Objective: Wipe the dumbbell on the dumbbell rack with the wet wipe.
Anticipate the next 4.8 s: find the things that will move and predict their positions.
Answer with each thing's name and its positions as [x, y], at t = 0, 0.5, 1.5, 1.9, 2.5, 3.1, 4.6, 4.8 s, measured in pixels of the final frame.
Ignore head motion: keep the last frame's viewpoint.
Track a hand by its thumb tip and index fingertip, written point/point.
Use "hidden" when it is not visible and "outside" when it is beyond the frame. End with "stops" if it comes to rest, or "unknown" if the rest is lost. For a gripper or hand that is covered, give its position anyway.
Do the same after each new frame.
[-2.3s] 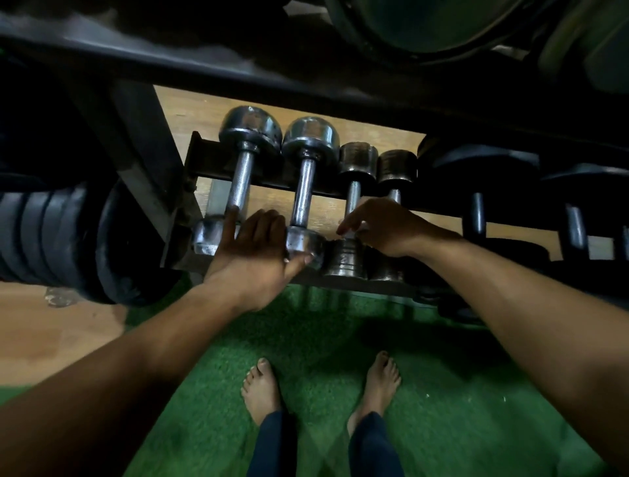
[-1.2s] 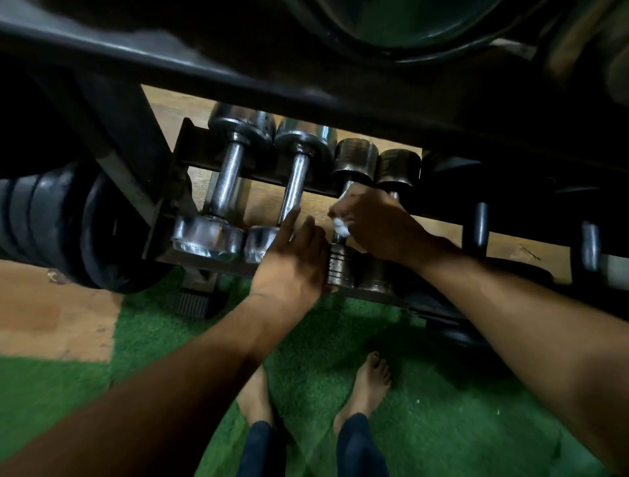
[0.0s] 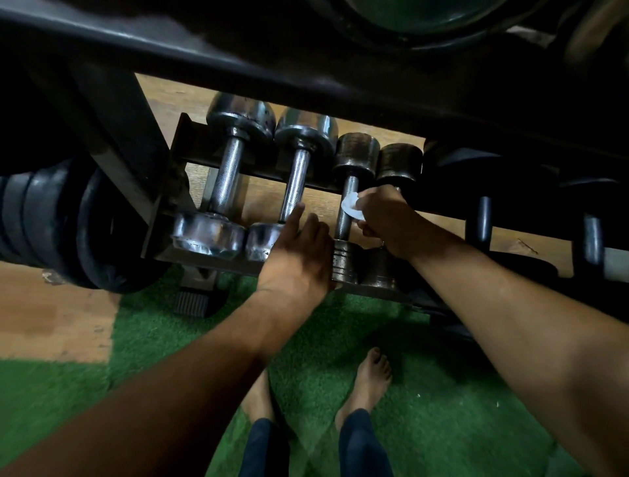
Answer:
white wet wipe: [352, 206] [350, 232] [339, 212] [336, 215] [333, 219] [372, 219] [387, 188] [392, 183]
left hand: [327, 257]/[316, 233] [323, 254]/[316, 234] [328, 251]/[325, 223] [333, 259]/[328, 216] [335, 262]/[330, 216] [355, 298]/[354, 241] [385, 282]/[368, 238] [383, 282]/[367, 239]
right hand: [354, 206]/[350, 212] [358, 231]/[366, 235] [335, 189]/[339, 190] unknown

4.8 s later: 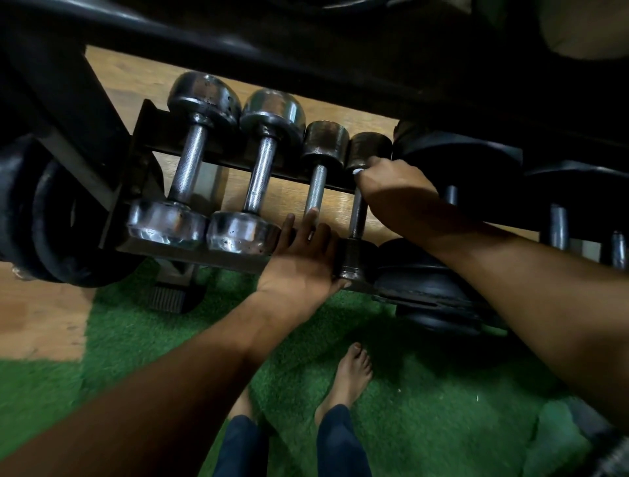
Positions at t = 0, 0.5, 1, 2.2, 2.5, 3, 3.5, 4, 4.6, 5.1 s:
white wet wipe: [358, 172] [375, 204] [371, 224] [373, 205] [431, 194] [453, 183] [442, 188] [447, 194] [452, 201] [466, 196]
left hand: [349, 273]/[334, 230] [349, 272]/[335, 227] [339, 284]/[324, 242] [348, 278]/[329, 233] [354, 280]/[334, 232] [436, 328]/[391, 229] [508, 300]/[396, 224] [514, 295]/[395, 225] stops
right hand: [370, 180]/[369, 184] [379, 192]/[377, 187] [382, 224]/[377, 224] [375, 211]/[375, 205] [437, 194]/[435, 181] [451, 176]/[450, 184] [449, 184]/[437, 192] [446, 241]/[437, 243] [450, 197]/[452, 203] [473, 189]/[464, 202]

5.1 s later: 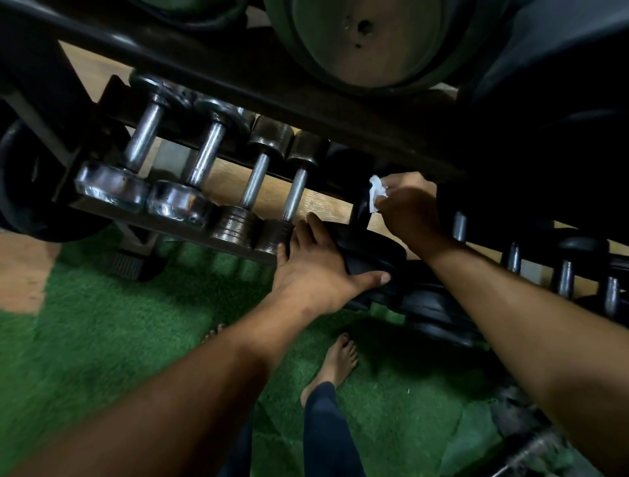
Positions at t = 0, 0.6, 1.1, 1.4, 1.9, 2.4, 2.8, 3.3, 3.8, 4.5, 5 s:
white wet wipe: [376, 193] [374, 212] [371, 226] [369, 213] [371, 219] [373, 225] [374, 206] [386, 191] [390, 215] [471, 229] [450, 259]
left hand: [387, 274]/[309, 209] [387, 275]/[310, 209] [387, 275]/[310, 209] [387, 274]/[310, 208] [387, 274]/[310, 209] [387, 273]/[310, 209] [387, 273]/[310, 209] [388, 273]/[311, 209] [387, 273]/[310, 209] [457, 307]/[419, 244] [479, 317]/[424, 251]
right hand: [380, 187]/[376, 198] [372, 220]/[367, 216] [371, 231]/[369, 236] [367, 221]/[374, 214] [360, 225]/[353, 226] [372, 232]/[371, 231] [375, 216]/[369, 202] [388, 197]/[385, 187] [389, 217]/[391, 215] [473, 234]/[468, 228] [464, 260]/[458, 261]

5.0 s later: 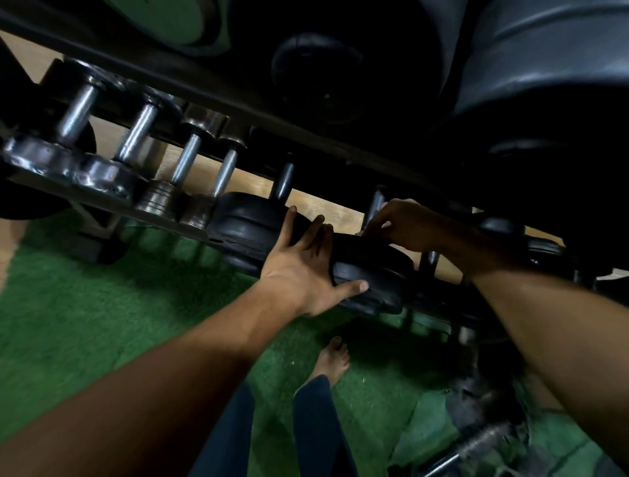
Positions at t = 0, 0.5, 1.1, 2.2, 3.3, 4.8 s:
white wet wipe: [361, 234] [361, 221] [379, 218] [382, 232] [356, 213] [435, 243]
right hand: [372, 234]/[368, 236] [364, 229]/[370, 219] [373, 224]/[387, 225] [382, 247]/[381, 247] [359, 211]/[361, 207] [429, 236]/[433, 245]

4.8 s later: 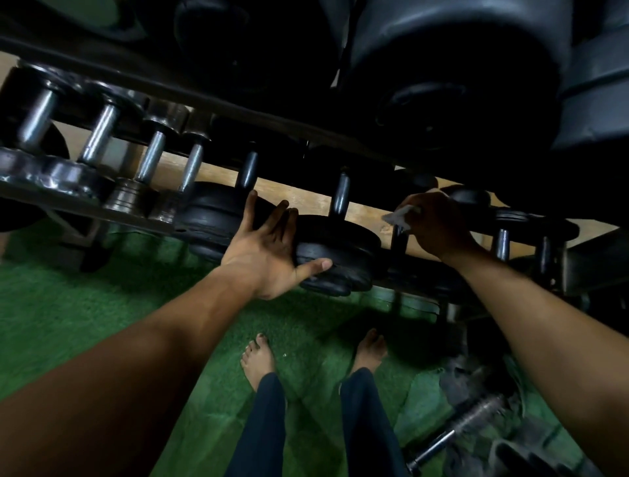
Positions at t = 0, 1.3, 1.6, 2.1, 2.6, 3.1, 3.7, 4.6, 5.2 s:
white wet wipe: [399, 217] [400, 248] [394, 243] [398, 227] [415, 224] [413, 225] [410, 247] [411, 237] [420, 218]
left hand: [329, 261]/[294, 209] [414, 316]/[407, 256] [411, 318]/[406, 256] [412, 317]/[407, 254] [414, 318]/[408, 254] [414, 318]/[408, 255] [412, 319]/[408, 255] stops
right hand: [392, 211]/[398, 220] [405, 250]/[415, 265] [393, 242]/[413, 254] [397, 232]/[404, 232] [420, 228]/[420, 231] [414, 227]/[417, 232] [405, 253]/[413, 253] [405, 241]/[415, 247] [416, 232]/[420, 228]

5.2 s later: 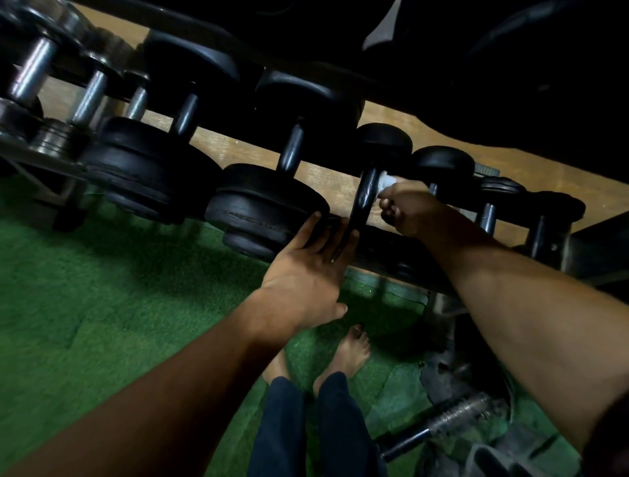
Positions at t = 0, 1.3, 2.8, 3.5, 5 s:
white wet wipe: [387, 183] [434, 194] [411, 230] [420, 207] [431, 239]
left hand: [351, 295]/[356, 220] [392, 307]/[397, 238] [400, 313]/[427, 249] stops
right hand: [384, 200]/[385, 194] [438, 197]/[442, 199] [420, 233]/[416, 234] [434, 212]/[427, 208] [442, 240]/[432, 237]

